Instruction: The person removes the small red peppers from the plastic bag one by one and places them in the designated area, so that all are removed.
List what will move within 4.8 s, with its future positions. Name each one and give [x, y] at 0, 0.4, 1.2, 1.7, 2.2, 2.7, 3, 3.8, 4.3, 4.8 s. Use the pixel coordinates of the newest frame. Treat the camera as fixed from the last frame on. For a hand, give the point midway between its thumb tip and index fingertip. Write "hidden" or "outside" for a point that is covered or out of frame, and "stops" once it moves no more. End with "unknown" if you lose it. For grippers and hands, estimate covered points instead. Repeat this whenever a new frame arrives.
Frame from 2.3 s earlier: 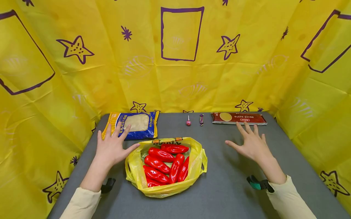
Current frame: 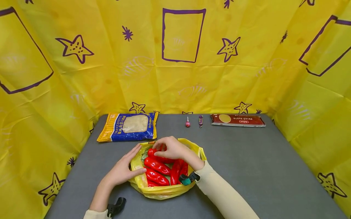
small red pepper: hidden hidden [173, 151] [174, 151] [174, 151] [175, 151] [175, 150] [177, 149] [179, 148] [183, 146]
right hand: [151, 154] [154, 148] [160, 150] [161, 152] [161, 151] [161, 151] [162, 151] [165, 151] [162, 148] [168, 144]

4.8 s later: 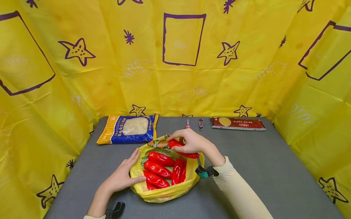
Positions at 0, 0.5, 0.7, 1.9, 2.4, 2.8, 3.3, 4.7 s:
small red pepper: [183, 149] [189, 145] [195, 141] [207, 145] [207, 142] [207, 141] [206, 141] [204, 140]
right hand: [167, 146] [176, 139] [185, 134] [203, 135] [203, 134] [205, 134] [204, 135] [207, 127]

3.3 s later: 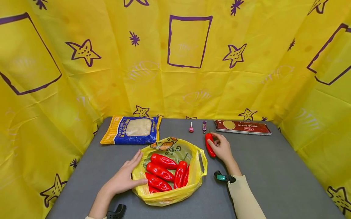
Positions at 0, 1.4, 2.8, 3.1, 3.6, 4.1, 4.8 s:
right hand: [208, 138] [211, 130] [188, 124] [182, 124] [168, 128] [154, 141] [149, 156]

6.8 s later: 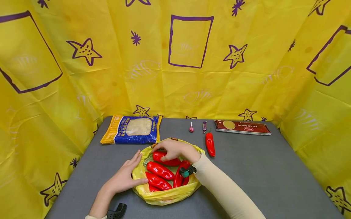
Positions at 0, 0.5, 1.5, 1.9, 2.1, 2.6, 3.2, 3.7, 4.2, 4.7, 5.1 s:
small red pepper: [166, 159] [168, 157] [176, 150] [183, 149] [188, 149] [204, 146] [215, 146] [226, 147] stops
right hand: [154, 157] [154, 156] [164, 147] [172, 144] [178, 142] [195, 138] [212, 136] [223, 137] stops

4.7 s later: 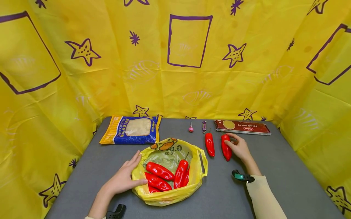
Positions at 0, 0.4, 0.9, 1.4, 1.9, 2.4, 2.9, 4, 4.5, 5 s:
right hand: [225, 138] [225, 138] [225, 137] [226, 134] [214, 134] [196, 132] [180, 129] [156, 138] [147, 157] [147, 168]

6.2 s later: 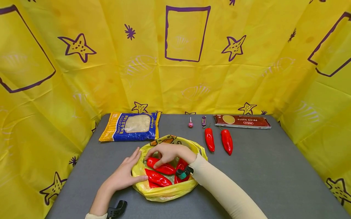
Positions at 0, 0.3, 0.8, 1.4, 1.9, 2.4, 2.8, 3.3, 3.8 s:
small red pepper: [161, 166] [162, 165] [163, 165] [164, 163] [166, 161] [166, 157] [167, 155] [175, 154] [183, 154]
right hand: [147, 166] [147, 165] [148, 164] [149, 163] [151, 160] [151, 155] [153, 152] [161, 150] [170, 148]

